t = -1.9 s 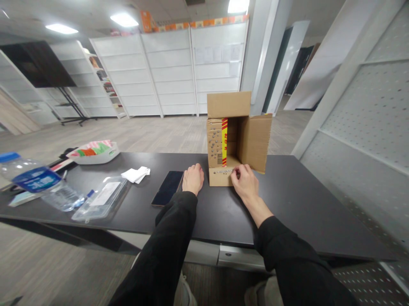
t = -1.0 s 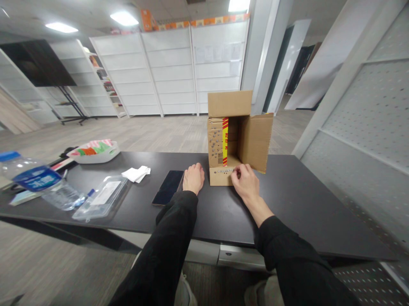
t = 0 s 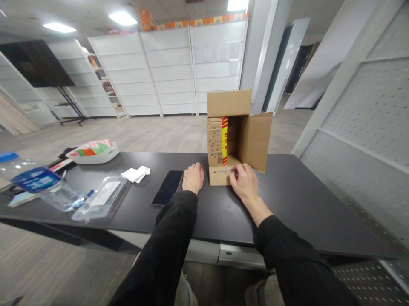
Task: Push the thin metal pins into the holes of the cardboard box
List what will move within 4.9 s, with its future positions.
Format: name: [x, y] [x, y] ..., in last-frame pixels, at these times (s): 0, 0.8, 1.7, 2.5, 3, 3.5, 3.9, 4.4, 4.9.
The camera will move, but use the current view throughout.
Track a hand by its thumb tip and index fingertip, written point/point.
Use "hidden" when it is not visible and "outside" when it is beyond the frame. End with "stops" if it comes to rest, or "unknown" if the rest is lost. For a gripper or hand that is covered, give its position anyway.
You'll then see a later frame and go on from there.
right hand: [234, 172]/[233, 173] [227, 175]/[227, 171] [222, 179]/[219, 173] [220, 182]/[215, 173] [219, 183]/[213, 174] [219, 182]/[213, 174] [220, 181]/[215, 173] stops

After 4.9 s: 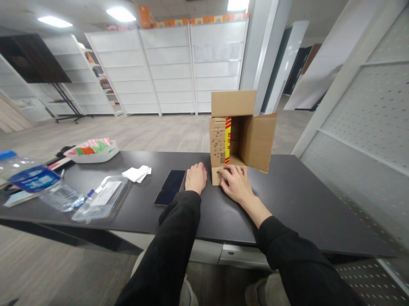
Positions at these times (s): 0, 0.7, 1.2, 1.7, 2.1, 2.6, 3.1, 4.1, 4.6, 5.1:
thin metal pin: hidden hidden hidden hidden hidden hidden hidden [222, 180] [221, 191] [221, 193]
right hand: [223, 178]/[219, 172] [221, 173]/[221, 172] [221, 173]/[221, 172] [221, 173]/[221, 172] [221, 173]/[221, 172] [221, 173]/[222, 173] [222, 173]/[221, 173] [225, 181]/[223, 182] [224, 195]/[222, 197] [223, 198]/[221, 200]

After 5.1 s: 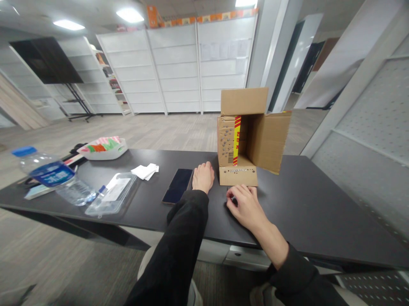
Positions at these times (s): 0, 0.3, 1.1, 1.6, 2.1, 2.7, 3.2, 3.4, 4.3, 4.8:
right hand: [231, 198]/[228, 200] [230, 198]/[228, 200] [230, 200]/[227, 202] [231, 200]/[227, 201] [231, 199]/[228, 201] [237, 179]/[235, 179] [235, 170]/[233, 166] [236, 171]/[233, 166] [234, 176]/[230, 172] [232, 177]/[229, 173]

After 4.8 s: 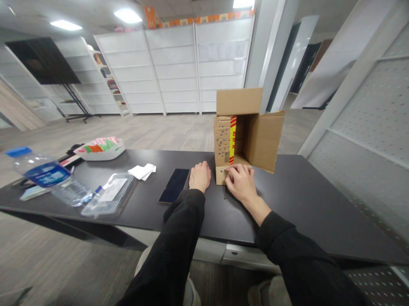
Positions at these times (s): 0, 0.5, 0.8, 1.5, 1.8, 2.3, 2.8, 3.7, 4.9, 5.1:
thin metal pin: hidden hidden hidden hidden hidden [227, 172] [226, 172] [227, 174] [227, 194] [227, 194]
right hand: [229, 176]/[226, 172] [228, 176]/[225, 173] [229, 175]/[226, 173] [229, 175]/[227, 173] [229, 174]/[227, 173] [229, 173]/[227, 173] [228, 173]/[228, 174] [229, 176]/[228, 177] [232, 195]/[230, 197] [231, 196]/[230, 198]

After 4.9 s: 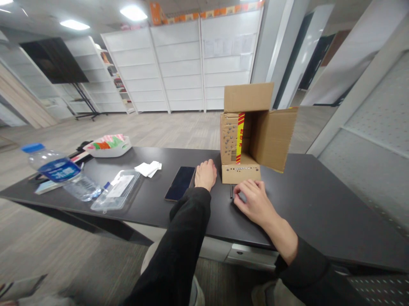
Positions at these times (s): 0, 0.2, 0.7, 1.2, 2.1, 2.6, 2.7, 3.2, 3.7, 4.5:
right hand: [238, 194]/[236, 196] [238, 195]/[236, 197] [237, 196]/[234, 198] [236, 197]/[234, 199] [237, 196]/[234, 197] [238, 195]/[231, 190] [238, 195]/[231, 190] [237, 195]/[229, 191] stops

